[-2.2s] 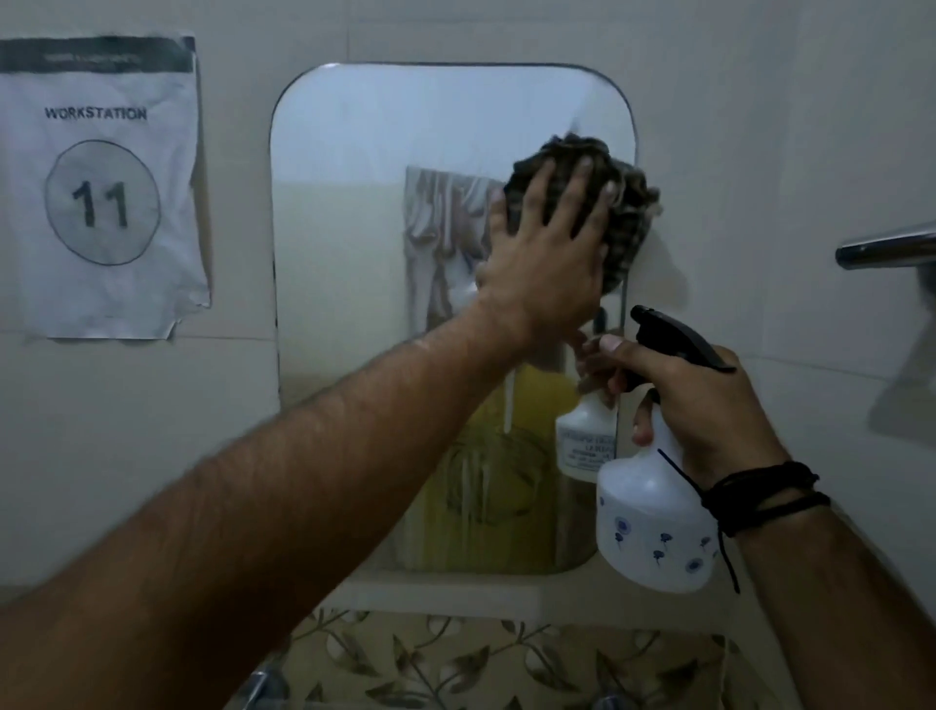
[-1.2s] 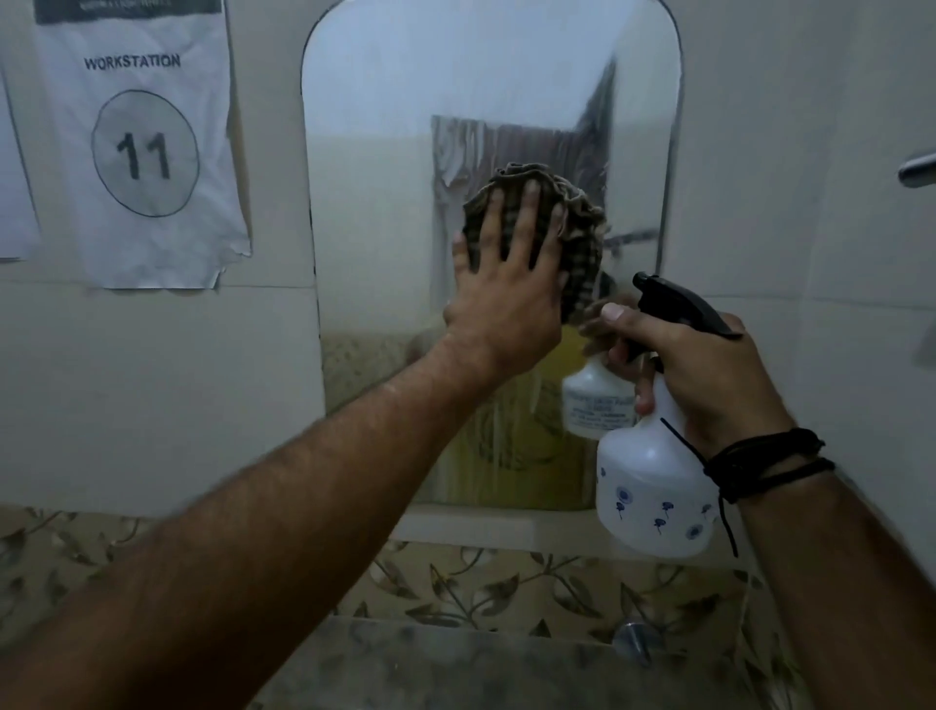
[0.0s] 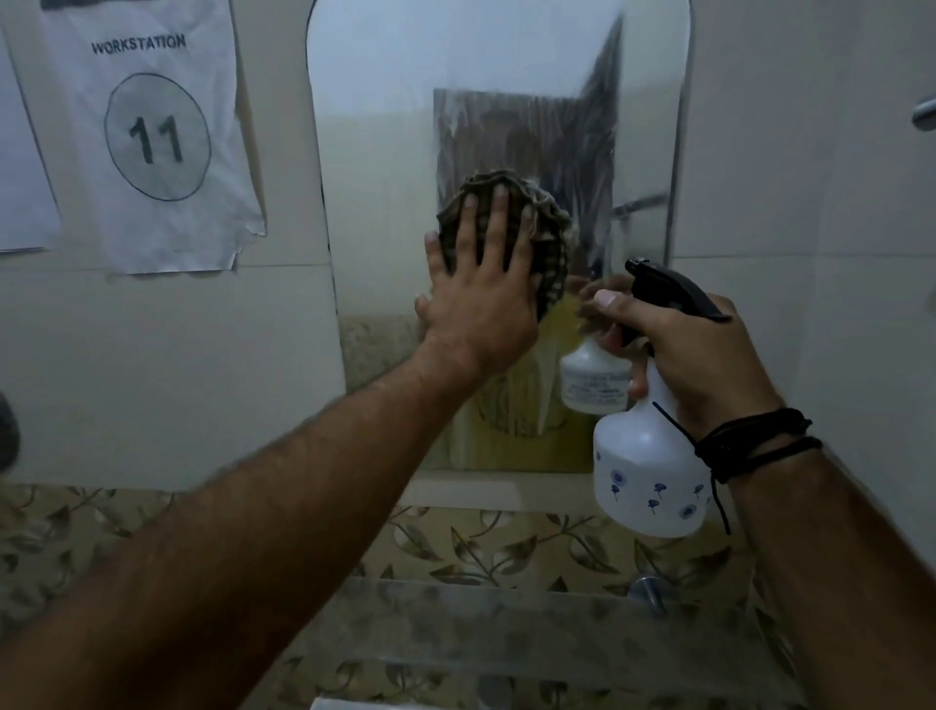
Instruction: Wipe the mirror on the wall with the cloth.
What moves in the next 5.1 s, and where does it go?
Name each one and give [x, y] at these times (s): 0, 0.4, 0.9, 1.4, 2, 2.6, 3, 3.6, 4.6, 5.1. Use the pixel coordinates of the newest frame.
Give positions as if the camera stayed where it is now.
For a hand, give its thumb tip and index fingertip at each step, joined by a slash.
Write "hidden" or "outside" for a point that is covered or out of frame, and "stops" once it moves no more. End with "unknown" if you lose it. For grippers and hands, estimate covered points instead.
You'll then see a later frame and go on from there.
dark checkered cloth: [507, 237] [516, 327] [541, 307] [585, 331] [619, 343] [598, 414] [594, 414] [497, 426] [392, 343] [467, 352]
white spray bottle with black trigger: [652, 425] [658, 450] [676, 463] [714, 471] [724, 505] [717, 529] [690, 547] [634, 571] [565, 486] [631, 499]
left hand: [538, 278]/[523, 207] [544, 377]/[531, 304] [577, 350]/[561, 278] [610, 386]/[606, 312] [632, 405]/[644, 330] [602, 476]/[625, 397] [616, 473]/[619, 395] [512, 467]/[511, 402] [424, 375]/[398, 324] [504, 389]/[484, 328]
right hand: [606, 291]/[598, 293] [609, 320]/[602, 320] [623, 333]/[621, 336] [658, 333]/[667, 367] [663, 362]/[669, 377] [654, 380]/[669, 393] [627, 401]/[631, 415] [568, 431]/[582, 448] [506, 368]/[526, 391] [574, 378]/[586, 396]

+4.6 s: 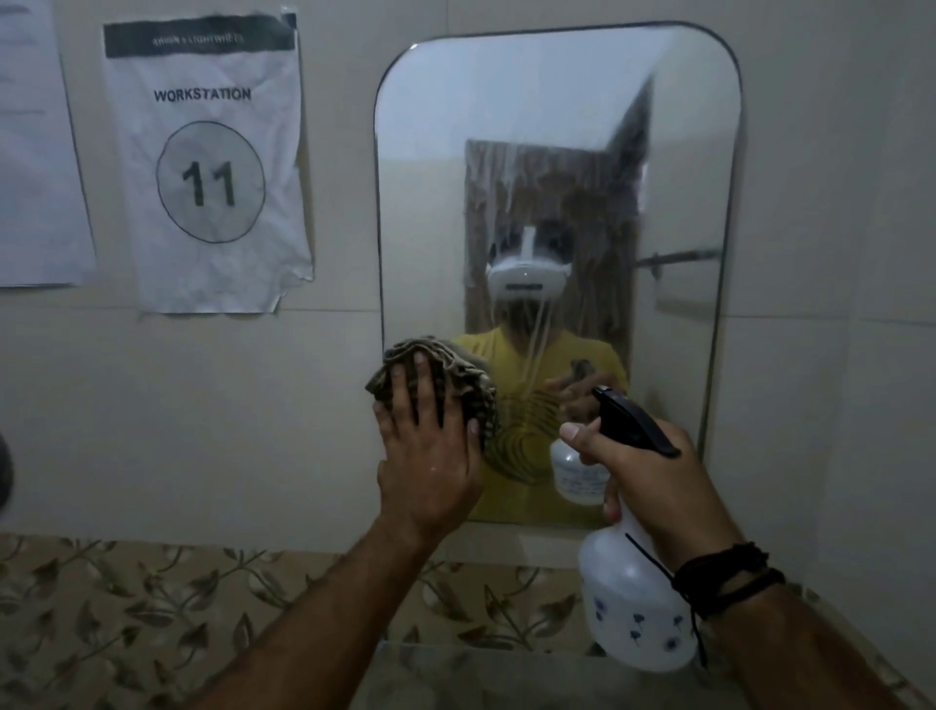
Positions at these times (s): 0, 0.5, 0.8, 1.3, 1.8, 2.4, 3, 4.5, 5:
dark checkered cloth: [436, 391] [513, 402] [662, 393] [660, 348] [442, 336] [477, 276] [665, 235] [657, 111] [698, 69]
white spray bottle with black trigger: [638, 550] [703, 564] [770, 581] [752, 572] [630, 504] [627, 469] [744, 459] [747, 425] [767, 444]
left hand: [469, 425]/[441, 371] [551, 441]/[530, 378] [696, 461]/[689, 377] [680, 408]/[669, 331] [474, 369]/[445, 309] [515, 318]/[485, 250] [692, 293]/[686, 212] [689, 166]/[678, 80] [728, 103]/[706, 32]
right hand: [569, 423]/[587, 447] [634, 434]/[645, 453] [704, 436]/[709, 450] [684, 430]/[693, 448] [575, 376]/[572, 379] [577, 350]/[581, 359] [699, 325]/[698, 340] [698, 286]/[697, 303] [714, 306]/[720, 327]

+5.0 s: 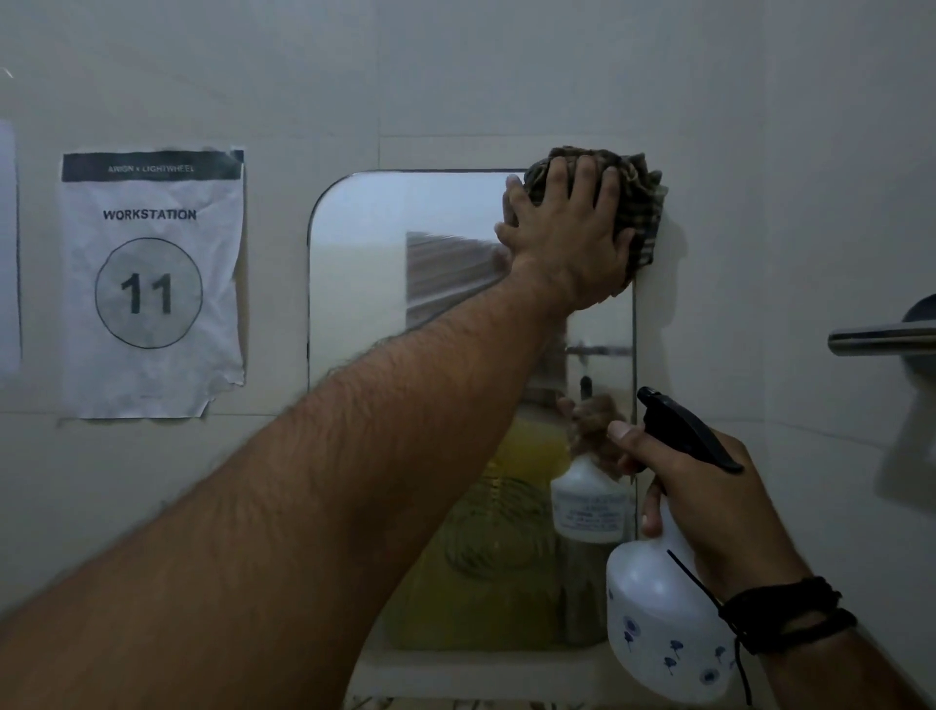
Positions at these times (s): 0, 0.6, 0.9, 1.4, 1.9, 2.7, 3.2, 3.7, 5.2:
dark checkered cloth: [597, 205] [450, 205] [383, 217] [347, 296] [339, 486] [381, 653] [548, 663] [665, 616] [495, 351]
white spray bottle with black trigger: [673, 571] [591, 588] [540, 609] [496, 672] outside outside outside outside outside
left hand: [623, 234]/[602, 176] [459, 217]/[440, 172] [383, 223]/[361, 175] [346, 299]/[327, 272] [327, 491]/[313, 450] [360, 666]/[333, 648] [534, 683]/[528, 659] [657, 629]/[660, 625] [491, 363]/[490, 333]
right hand: [618, 422]/[621, 445] [537, 443]/[544, 472] [491, 455]/[493, 467] [451, 498]/[459, 507] [455, 563]/[467, 577] [541, 617]/[555, 635] [651, 654]/[660, 688] [718, 655]/[726, 693] [603, 586]/[614, 624]

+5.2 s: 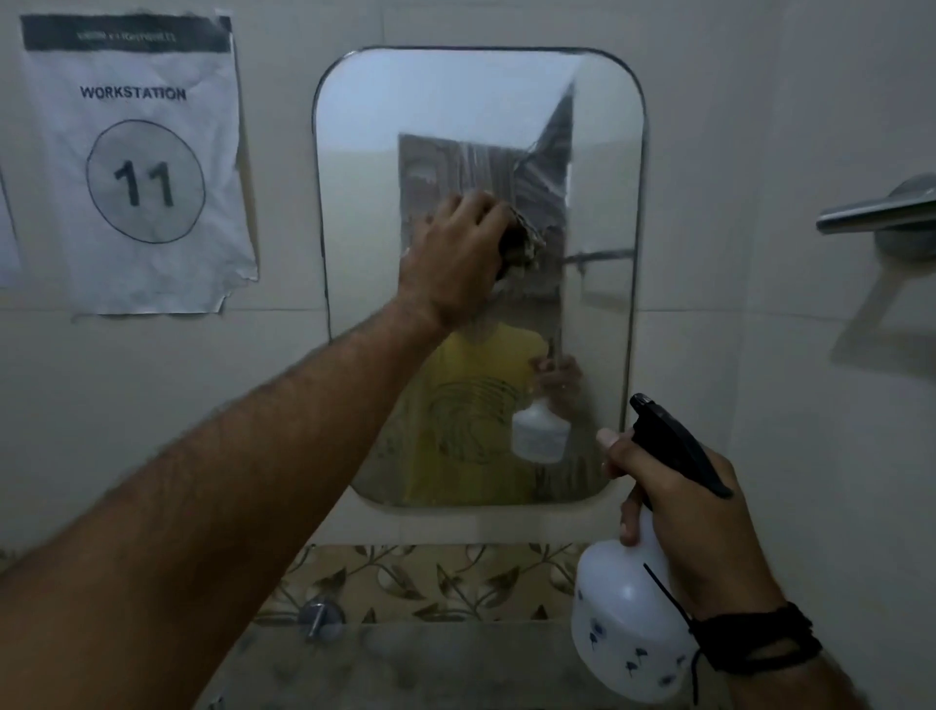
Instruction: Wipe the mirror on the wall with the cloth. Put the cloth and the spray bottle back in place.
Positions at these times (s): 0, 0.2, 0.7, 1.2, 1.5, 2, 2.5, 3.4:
dark checkered cloth: [507, 243] [488, 272] [532, 295] [465, 349] [406, 442] [137, 679] outside outside
white spray bottle with black trigger: [641, 565] [629, 582] [633, 570] [609, 589] [517, 643] outside outside outside
left hand: [504, 254]/[501, 226] [474, 299]/[484, 254] [525, 317]/[525, 281] [460, 372]/[458, 334] [398, 466]/[406, 423] outside/[119, 666] outside outside
right hand: [605, 433]/[613, 459] [598, 443]/[601, 465] [591, 432]/[601, 457] [562, 449]/[568, 471] [468, 501]/[469, 516] [111, 632]/[147, 709] outside outside

